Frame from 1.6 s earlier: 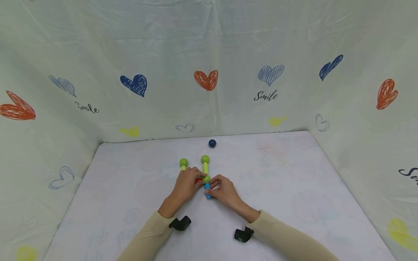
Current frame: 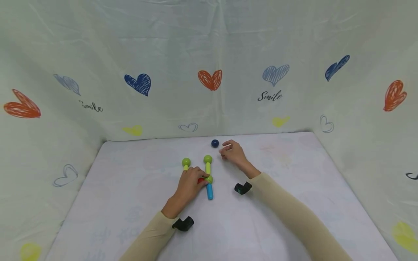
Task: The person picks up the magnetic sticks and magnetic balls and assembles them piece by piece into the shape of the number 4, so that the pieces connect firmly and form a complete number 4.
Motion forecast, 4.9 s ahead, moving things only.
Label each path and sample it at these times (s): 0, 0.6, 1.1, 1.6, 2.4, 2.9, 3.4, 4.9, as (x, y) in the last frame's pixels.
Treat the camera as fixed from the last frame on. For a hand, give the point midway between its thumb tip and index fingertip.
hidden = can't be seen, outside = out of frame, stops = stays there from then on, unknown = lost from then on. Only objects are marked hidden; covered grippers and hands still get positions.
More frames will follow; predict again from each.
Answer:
dark blue magnetic ball: (215, 144) (215, 143) (215, 143) (219, 148) (223, 179) (220, 199) (215, 205) (210, 204)
right hand: (220, 149) (214, 143) (212, 143) (216, 148) (220, 180) (216, 201) (212, 208) (208, 206)

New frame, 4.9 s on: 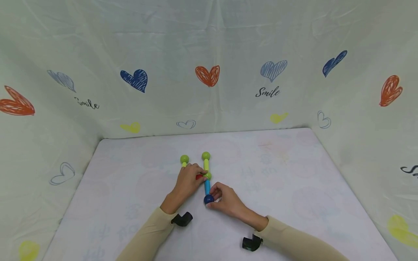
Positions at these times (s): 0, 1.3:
right hand: (207, 202) (224, 187)

